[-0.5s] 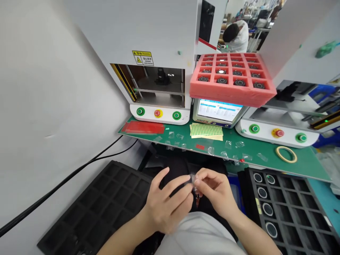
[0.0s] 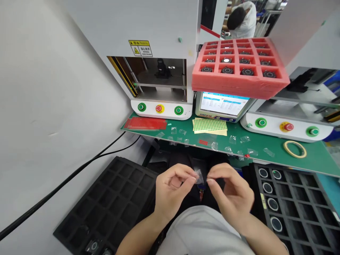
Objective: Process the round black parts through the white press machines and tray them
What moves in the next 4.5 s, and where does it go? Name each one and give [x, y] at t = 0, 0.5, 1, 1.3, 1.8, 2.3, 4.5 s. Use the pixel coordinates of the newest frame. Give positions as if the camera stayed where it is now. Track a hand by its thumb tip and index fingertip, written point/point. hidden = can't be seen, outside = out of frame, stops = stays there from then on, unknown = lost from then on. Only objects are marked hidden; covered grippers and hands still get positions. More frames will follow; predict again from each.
clear protective film piece: [199, 176] [201, 184] [203, 183] [208, 182] [209, 176] [271, 151] hidden
left hand: [195, 178]/[193, 184] [197, 188]/[197, 191] [198, 183]/[199, 189] [199, 183]/[200, 188] [202, 176]/[202, 181] [195, 168]/[193, 171] [91, 225]/[93, 228]
right hand: [207, 180]/[207, 180] [206, 186]/[202, 186] [209, 187]/[205, 188] [212, 180]/[212, 188] [213, 179]/[207, 170] [269, 154]/[262, 156] [237, 167]/[238, 166]

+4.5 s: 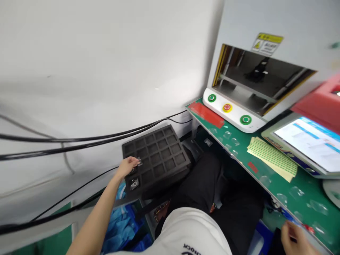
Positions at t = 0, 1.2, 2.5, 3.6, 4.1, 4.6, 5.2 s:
round black part: hidden hidden hidden hidden hidden [130, 156] [163, 140]
clear protective film piece: [139, 161] [202, 123] [214, 130] stops
left hand: [140, 156]/[140, 159] [203, 125]/[205, 125] [246, 174]/[258, 171] [244, 174]/[258, 172] [228, 167]/[236, 165] [134, 156]/[131, 155] [167, 144]/[162, 140]
right hand: [284, 224]/[285, 224] [250, 224]/[246, 224] [254, 168]/[257, 169] [262, 164]/[263, 167] [272, 188]/[272, 187] unknown

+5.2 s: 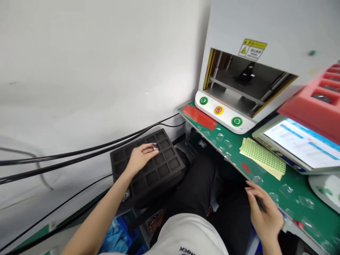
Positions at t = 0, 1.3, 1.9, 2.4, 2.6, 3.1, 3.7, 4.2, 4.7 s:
round black part: [155, 147] [270, 219] [277, 223] [280, 227] [279, 226] [277, 225] [274, 224] [263, 202] [265, 209]
small red tape tab: hidden hidden [291, 244] [298, 246] [293, 243] [290, 238] [277, 231] [266, 198] [268, 206]
left hand: [159, 152]/[154, 147] [270, 237]/[267, 208] [265, 231]/[289, 209] [265, 231]/[290, 212] [266, 233]/[288, 211] [265, 231]/[285, 210] [266, 232]/[285, 209] [267, 191]/[268, 206] [271, 208]/[270, 216]
right hand: [248, 194]/[247, 193] [281, 225]/[296, 198] [296, 238]/[290, 244] [308, 248]/[294, 250] [302, 246]/[290, 248] [298, 242]/[289, 246] [294, 235]/[275, 216] outside [312, 248]/[325, 246]

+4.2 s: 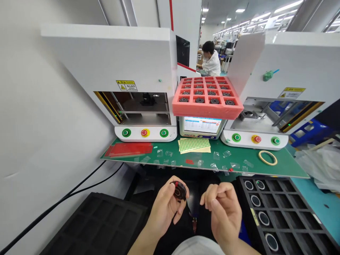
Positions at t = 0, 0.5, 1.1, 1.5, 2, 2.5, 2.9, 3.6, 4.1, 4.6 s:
round black part: [179, 191] [182, 195] [193, 206] [195, 209] [188, 209] [192, 178] [206, 149] stops
left hand: [177, 181]/[184, 190] [182, 192]/[188, 196] [191, 210]/[199, 195] [195, 210]/[201, 204] [183, 190]/[191, 208] [185, 177]/[193, 185] [180, 188]/[184, 188] [189, 176]/[192, 165] stops
right hand: [213, 196]/[216, 194] [199, 198]/[201, 191] [192, 203]/[187, 197] [195, 197]/[190, 199] [184, 224]/[192, 195] [191, 182]/[196, 168] [203, 150]/[204, 147] [191, 161]/[193, 160] stops

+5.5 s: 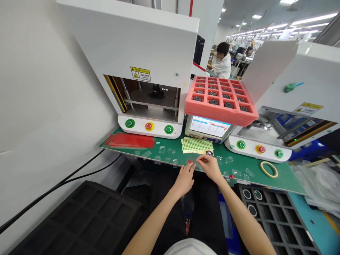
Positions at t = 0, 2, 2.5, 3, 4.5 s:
round black part with silver rim: hidden outside outside [105, 224] [212, 211]
small red tape tab: [197, 161] hidden hidden [196, 195] [215, 221]
left hand: [191, 177]/[196, 166] [123, 207]/[128, 208] outside [115, 219]/[113, 224] [212, 227]/[213, 198]

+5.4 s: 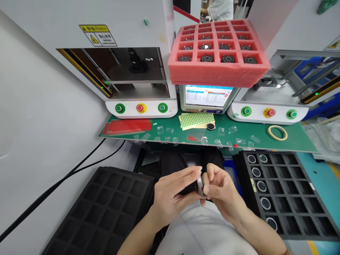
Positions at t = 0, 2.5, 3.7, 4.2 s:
round black part with silver rim: [200, 186] hidden [185, 194] [184, 174]
right hand: [201, 189]/[210, 185] outside [186, 198]/[200, 173] [186, 196]/[197, 166]

